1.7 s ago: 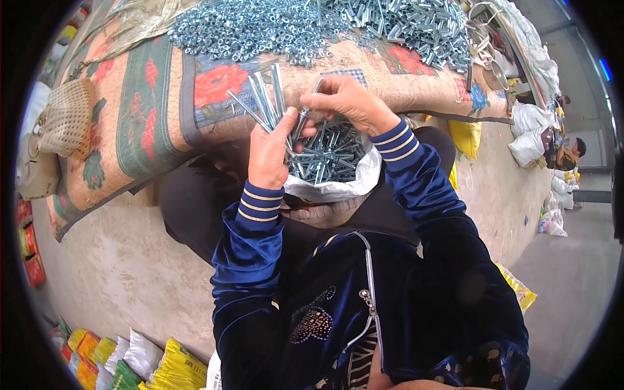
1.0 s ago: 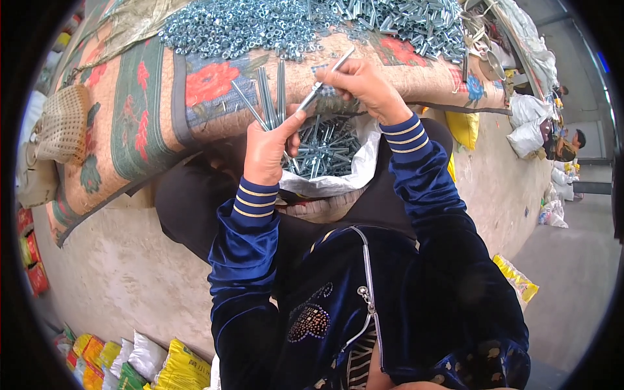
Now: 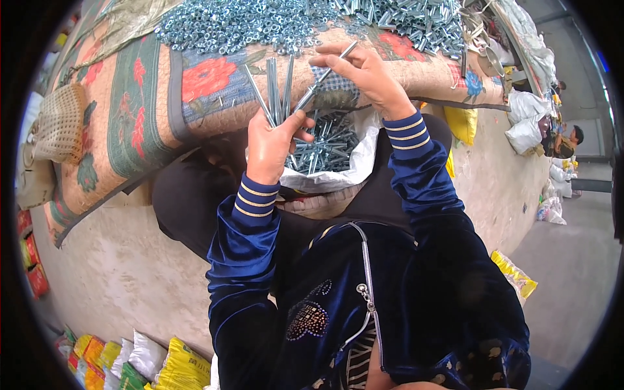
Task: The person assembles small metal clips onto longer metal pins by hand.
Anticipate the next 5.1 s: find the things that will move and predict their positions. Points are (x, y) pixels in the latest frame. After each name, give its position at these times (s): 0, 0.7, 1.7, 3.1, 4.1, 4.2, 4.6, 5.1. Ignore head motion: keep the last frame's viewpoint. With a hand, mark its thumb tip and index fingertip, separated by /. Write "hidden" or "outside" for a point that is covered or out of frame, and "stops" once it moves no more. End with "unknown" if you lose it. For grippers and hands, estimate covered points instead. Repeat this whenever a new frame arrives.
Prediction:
bunch of long metal bolts: (273, 96) (278, 91) (256, 93) (278, 100) (269, 97) (269, 97) (271, 98) (255, 96)
long silver bolt: hidden hidden hidden (328, 84) (297, 85) (297, 84) (305, 90) (289, 80)
left hand: (300, 113)/(299, 109) (294, 108)/(291, 103) (272, 100)/(281, 99) (307, 111)/(307, 116) (290, 102)/(295, 106) (290, 102)/(294, 107) (298, 105)/(299, 111) (282, 99)/(282, 103)
right hand: (332, 52)/(325, 70) (306, 84)/(312, 93) (311, 149)/(310, 146) (351, 55)/(349, 55) (334, 50)/(336, 45) (333, 50)/(335, 45) (323, 63)/(318, 57) (302, 50)/(301, 42)

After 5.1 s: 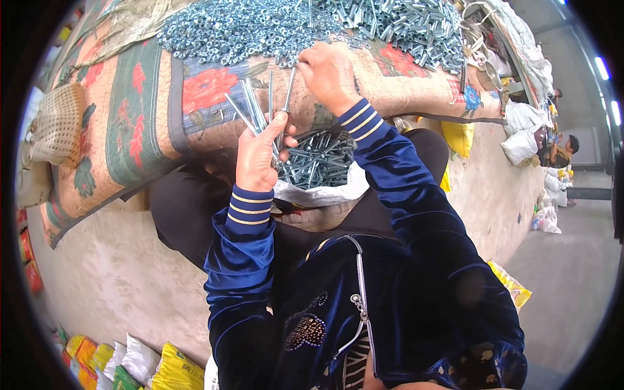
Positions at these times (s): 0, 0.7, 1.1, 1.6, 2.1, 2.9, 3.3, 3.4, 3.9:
bunch of long metal bolts: (254, 111) (262, 114) (249, 113) (262, 118) (257, 118) (269, 111) (276, 109) (280, 113) (262, 113)
long silver bolt: (289, 96) (301, 117) (289, 106) (316, 97) (321, 95) (324, 93) (328, 90) (328, 87) hidden
left hand: (282, 115)/(281, 118) (286, 116)/(294, 122) (274, 116)/(281, 119) (290, 123)/(289, 126) (292, 121)/(289, 122) (297, 122)/(295, 123) (299, 121)/(298, 124) (296, 121)/(295, 126) (289, 116)/(293, 119)
right hand: (302, 64)/(302, 56) (320, 84)/(319, 78) (293, 101)/(294, 113) (315, 92)/(313, 95) (323, 84)/(320, 85) (330, 77)/(320, 78) (314, 99)/(314, 96) (313, 103)/(319, 101) (369, 32)/(370, 30)

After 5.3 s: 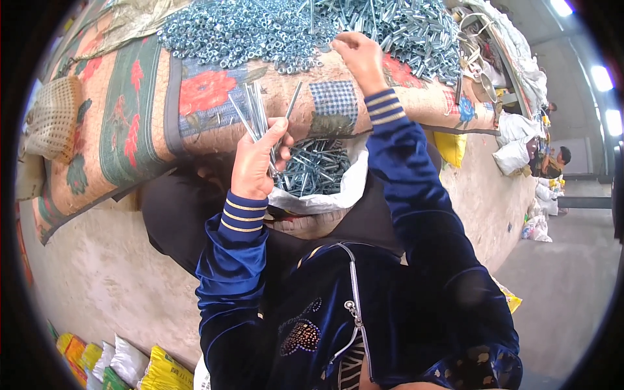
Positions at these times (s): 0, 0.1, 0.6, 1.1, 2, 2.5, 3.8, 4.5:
bunch of long metal bolts: (256, 117) (254, 120) (254, 120) (256, 119) (248, 120) (260, 123) (277, 79) (261, 75)
long silver bolt: (291, 107) (285, 112) (288, 112) (290, 110) (286, 109) (304, 108) (324, 75) (337, 73)
left hand: (282, 122)/(287, 124) (278, 126)/(281, 127) (281, 127)/(284, 129) (280, 126)/(284, 127) (277, 126)/(278, 126) (279, 122)/(290, 129) (305, 102)/(294, 100) (284, 86)/(288, 93)
right hand: (332, 42)/(336, 39) (314, 51)/(322, 48) (341, 61)/(339, 56) (315, 67)/(316, 65) (302, 78)/(299, 74) (303, 103)/(301, 101) (330, 61)/(322, 63) (330, 90)/(339, 92)

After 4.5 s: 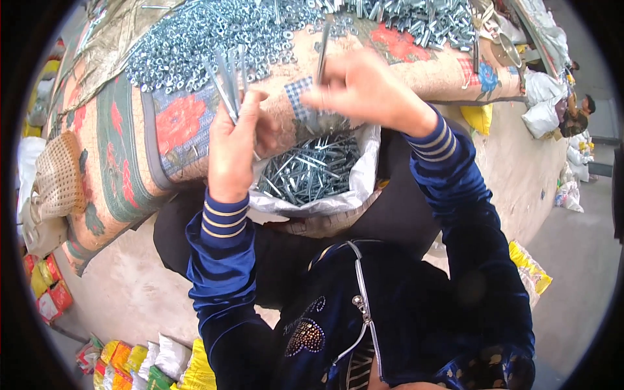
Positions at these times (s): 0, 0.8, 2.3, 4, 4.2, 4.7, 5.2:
bunch of long metal bolts: (230, 88) (244, 91) (219, 86) (224, 92) (205, 92) (232, 89) (229, 82)
long silver bolt: hidden (280, 78) (247, 74) (258, 85) (237, 75) (269, 81) (264, 80)
left hand: (258, 96)/(268, 99) (275, 101)/(285, 101) (245, 87)/(257, 84) (251, 92)/(263, 95) (235, 89)/(247, 90) (260, 96)/(267, 98) (254, 89)/(266, 93)
right hand: (314, 90)/(330, 85) (325, 24)/(318, 16) (300, 27)/(302, 21) (271, 49)/(262, 42) (265, 64)/(259, 55) (285, 38)/(283, 36) (274, 62)/(274, 59)

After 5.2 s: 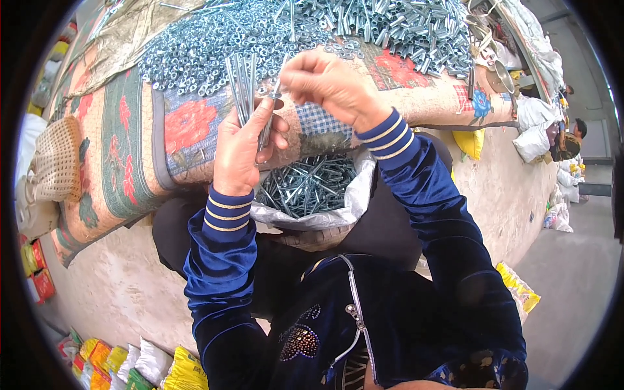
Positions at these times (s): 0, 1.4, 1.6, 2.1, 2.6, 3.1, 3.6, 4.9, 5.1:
bunch of long metal bolts: (243, 92) (242, 93) (241, 94) (277, 98) (247, 100) (246, 103) (254, 100) stops
long silver bolt: (276, 94) (286, 103) (283, 102) (321, 73) (309, 75) (305, 78) (316, 75) hidden hidden
left hand: (266, 101)/(276, 106) (270, 102)/(279, 102) (263, 100)/(276, 101) (295, 110)/(299, 118) (283, 111)/(283, 113) (280, 112)/(280, 112) (285, 114)/(284, 118) (275, 111)/(284, 113) (277, 111)/(287, 109)
right hand: (288, 77)/(287, 74) (306, 60)/(310, 55) (280, 91)/(279, 95) (319, 50)/(313, 71) (303, 67)/(302, 68) (310, 68)/(313, 72) (296, 87)/(294, 86) (345, 22)/(349, 17) (347, 26)/(350, 22)

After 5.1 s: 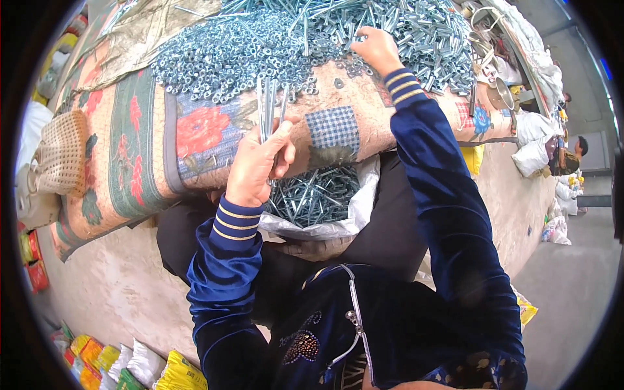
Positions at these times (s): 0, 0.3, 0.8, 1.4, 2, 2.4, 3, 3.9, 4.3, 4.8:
bunch of long metal bolts: (267, 111) (287, 118) (260, 110) (269, 116) (276, 115) (269, 112) (244, 110) (275, 115) (279, 123) (297, 121)
long silver bolt: (284, 107) (308, 109) (276, 115) (294, 119) (303, 116) (296, 116) (271, 106) (304, 121) (311, 116) (327, 107)
left hand: (287, 124)/(296, 122) (307, 135)/(317, 136) (279, 120)/(288, 122) (292, 130)/(292, 132) (296, 128)/(306, 132) (291, 126)/(303, 127) (272, 118)/(276, 118) (302, 135)/(300, 137) (297, 130)/(307, 137) (310, 133)/(318, 145)
right hand: (353, 42)/(357, 39) (324, 84)/(320, 70) (327, 89)/(326, 82) (334, 81)/(335, 73) (318, 94)/(310, 81) (317, 89)/(307, 74) (292, 96)/(296, 88) (313, 111)/(311, 101) (323, 83)/(315, 88) (338, 70)/(327, 78)

